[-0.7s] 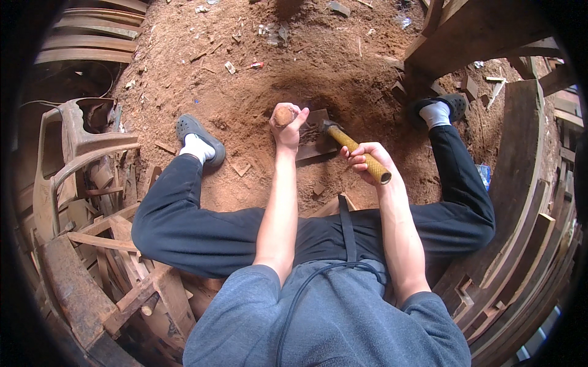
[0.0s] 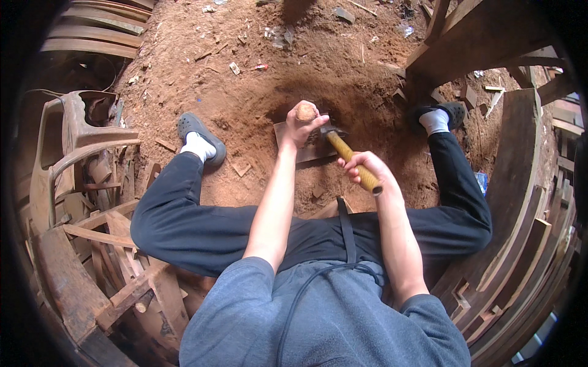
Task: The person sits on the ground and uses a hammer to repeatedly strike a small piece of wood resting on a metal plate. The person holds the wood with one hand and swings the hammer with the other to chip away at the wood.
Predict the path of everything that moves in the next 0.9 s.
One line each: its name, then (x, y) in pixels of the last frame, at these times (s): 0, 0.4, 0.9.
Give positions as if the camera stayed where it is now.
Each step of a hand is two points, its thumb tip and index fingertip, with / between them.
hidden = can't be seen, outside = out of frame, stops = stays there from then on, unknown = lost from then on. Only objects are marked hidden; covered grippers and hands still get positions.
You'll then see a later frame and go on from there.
hammer with yellow handle: (349, 157) (335, 170) (348, 165)
right hand: (348, 167)/(342, 161) (331, 190)/(332, 177) (340, 194)/(346, 182)

